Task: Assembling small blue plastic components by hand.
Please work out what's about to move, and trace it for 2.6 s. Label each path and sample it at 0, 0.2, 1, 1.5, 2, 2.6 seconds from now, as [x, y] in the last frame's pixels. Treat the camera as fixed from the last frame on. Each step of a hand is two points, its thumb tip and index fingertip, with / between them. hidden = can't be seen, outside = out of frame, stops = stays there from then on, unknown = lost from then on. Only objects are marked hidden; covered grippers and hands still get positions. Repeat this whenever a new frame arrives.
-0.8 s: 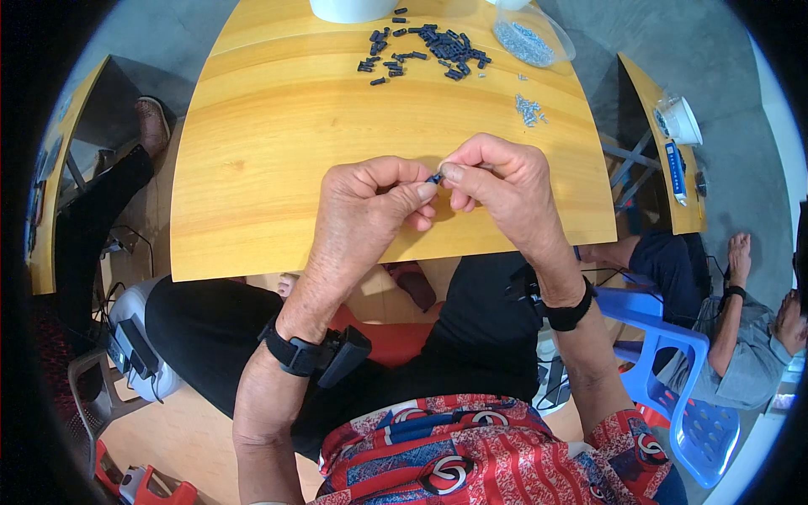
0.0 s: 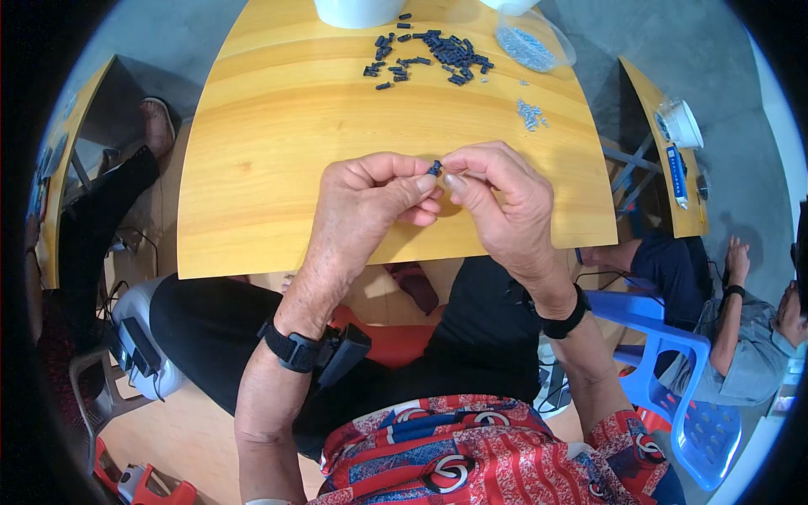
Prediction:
small dark blue plastic component: [434, 169] [433, 172] [437, 179] [432, 173] [434, 172] [429, 187]
left hand: [425, 180]/[430, 173] [423, 180]/[429, 176] [425, 183]/[437, 179] [427, 184]/[445, 186] [430, 182]/[440, 194] [426, 190]/[436, 201]
right hand: [456, 178]/[454, 165] [446, 189]/[449, 168] [444, 190]/[454, 167] [440, 189]/[449, 169] [444, 193]/[455, 174] [440, 207]/[455, 196]

